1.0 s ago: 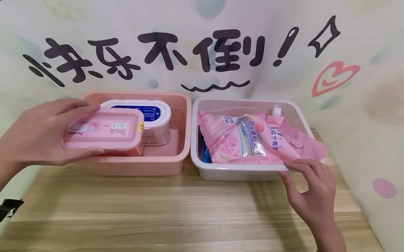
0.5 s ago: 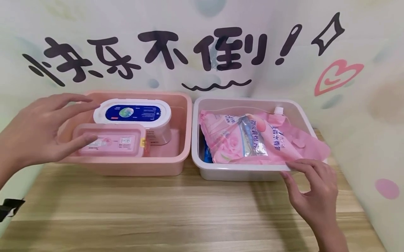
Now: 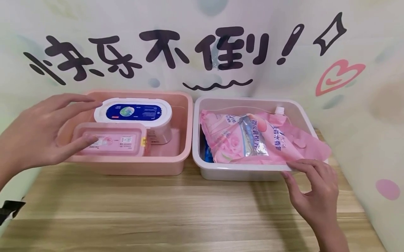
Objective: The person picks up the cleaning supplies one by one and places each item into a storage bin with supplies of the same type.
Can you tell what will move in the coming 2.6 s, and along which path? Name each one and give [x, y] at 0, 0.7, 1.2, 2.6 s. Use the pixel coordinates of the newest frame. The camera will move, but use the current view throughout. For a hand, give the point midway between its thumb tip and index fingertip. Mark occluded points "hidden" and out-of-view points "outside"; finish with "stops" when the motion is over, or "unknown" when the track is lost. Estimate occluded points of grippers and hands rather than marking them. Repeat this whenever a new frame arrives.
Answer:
left hand: [98, 122] [98, 123] [99, 128] [107, 162]

